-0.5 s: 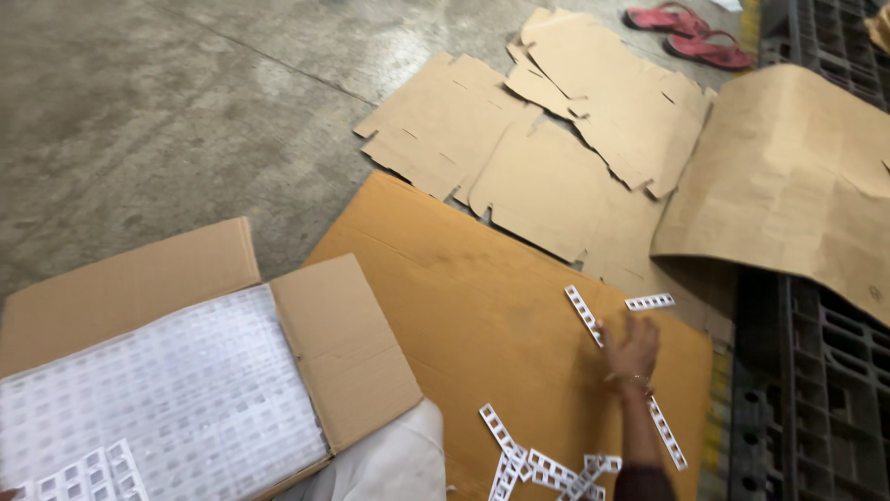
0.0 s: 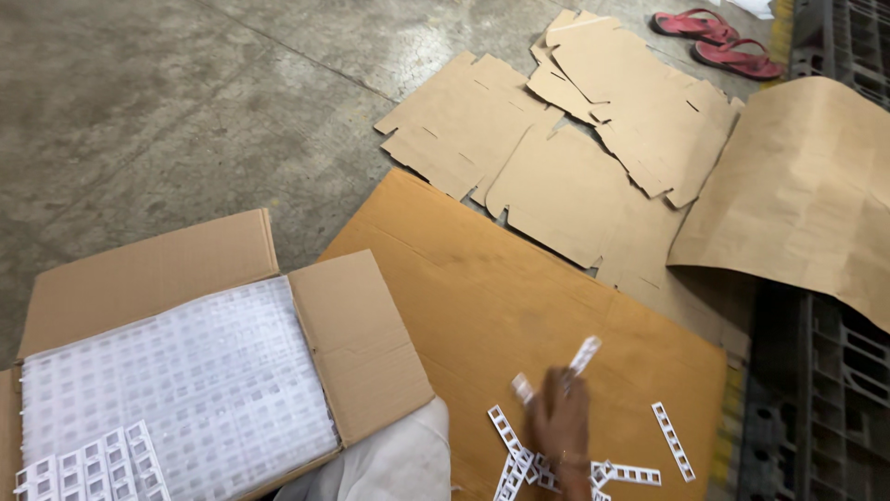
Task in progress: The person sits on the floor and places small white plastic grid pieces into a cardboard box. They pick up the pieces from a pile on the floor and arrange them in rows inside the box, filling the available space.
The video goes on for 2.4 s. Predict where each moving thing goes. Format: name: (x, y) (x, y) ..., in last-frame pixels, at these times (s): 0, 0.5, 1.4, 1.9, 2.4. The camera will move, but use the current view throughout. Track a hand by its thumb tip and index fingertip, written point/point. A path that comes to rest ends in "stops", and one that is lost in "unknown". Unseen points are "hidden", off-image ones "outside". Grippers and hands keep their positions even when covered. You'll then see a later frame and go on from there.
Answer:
white plastic grid strip: (673, 441) (641, 426) (339, 483) (199, 439) (172, 463)
white plastic grid strip: (533, 404) (494, 456) stops
white plastic grid strip: (580, 362) (562, 430) (562, 430) (562, 430) hidden
white plastic grid strip: (509, 437) (509, 437) (509, 437) (509, 437) (546, 379)
right hand: (537, 397)/(554, 380) (638, 414)/(642, 406) (387, 441)/(382, 424) (551, 412)/(566, 403) (547, 388)/(551, 377)

